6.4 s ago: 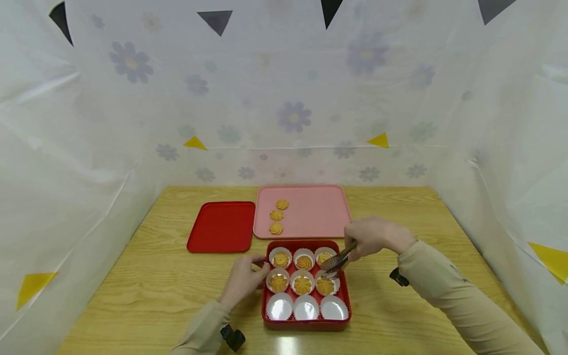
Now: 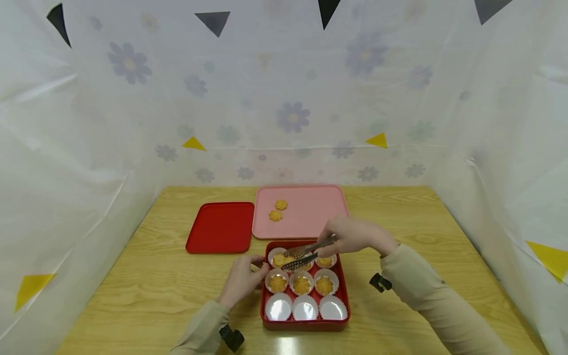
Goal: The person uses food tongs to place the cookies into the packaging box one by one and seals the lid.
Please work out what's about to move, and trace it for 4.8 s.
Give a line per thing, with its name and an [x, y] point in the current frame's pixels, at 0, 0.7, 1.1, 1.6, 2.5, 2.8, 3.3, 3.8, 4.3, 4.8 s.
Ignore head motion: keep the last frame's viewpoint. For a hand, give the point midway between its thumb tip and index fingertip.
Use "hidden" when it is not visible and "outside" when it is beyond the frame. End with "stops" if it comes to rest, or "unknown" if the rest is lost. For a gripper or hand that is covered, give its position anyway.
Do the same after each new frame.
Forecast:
metal food tongs: [307, 252] [296, 281] [295, 286] [293, 290] [292, 290] [293, 289] [301, 287] [308, 271] [316, 246] [318, 229]
round swirl butter cookie: [288, 260] [280, 294] [281, 299] [281, 303] [277, 304] stops
right hand: [324, 258] [312, 283] [307, 288] [306, 290] [307, 291] [309, 291] [316, 290] [320, 275] [326, 251] [325, 237]

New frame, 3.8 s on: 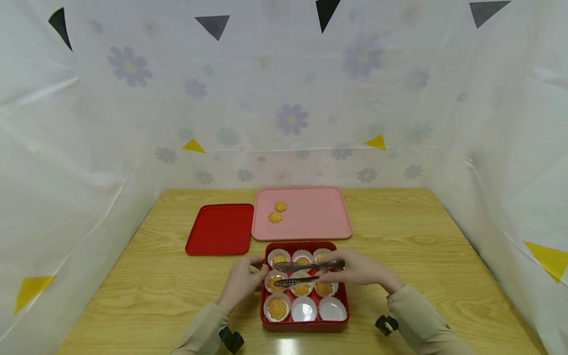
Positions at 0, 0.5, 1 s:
metal food tongs: [307, 272] [315, 247] [317, 230]
right hand: [319, 276] [325, 252] [324, 238]

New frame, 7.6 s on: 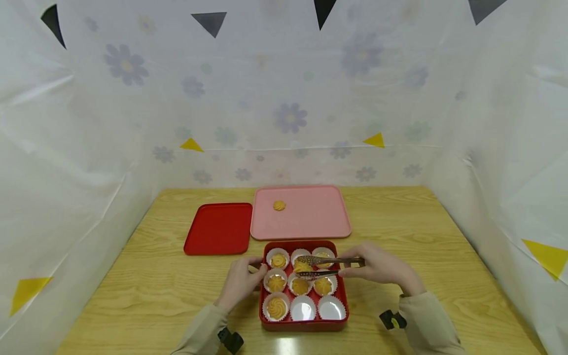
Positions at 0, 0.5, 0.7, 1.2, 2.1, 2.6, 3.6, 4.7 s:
metal food tongs: [329, 266] [332, 280] [332, 285] [327, 294] [327, 297] [327, 295] [328, 252] [317, 213]
flower-shaped butter cookie: [304, 267] [308, 283] [307, 291] [303, 302] [304, 306] [305, 307] [304, 312] [304, 312]
right hand: [338, 270] [342, 284] [342, 288] [338, 296] [337, 300] [338, 298] [336, 261] [325, 224]

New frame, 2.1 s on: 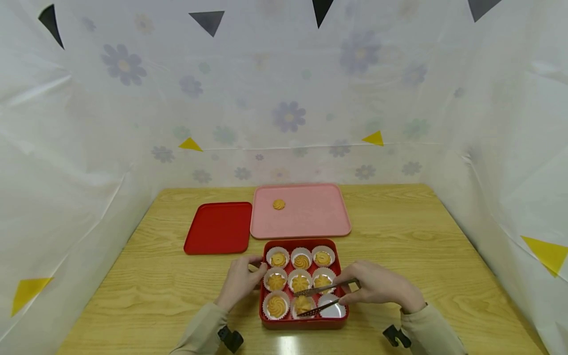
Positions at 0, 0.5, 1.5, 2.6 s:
metal food tongs: [327, 295] [327, 293] [328, 250] [316, 212]
right hand: [337, 298] [338, 296] [336, 259] [324, 222]

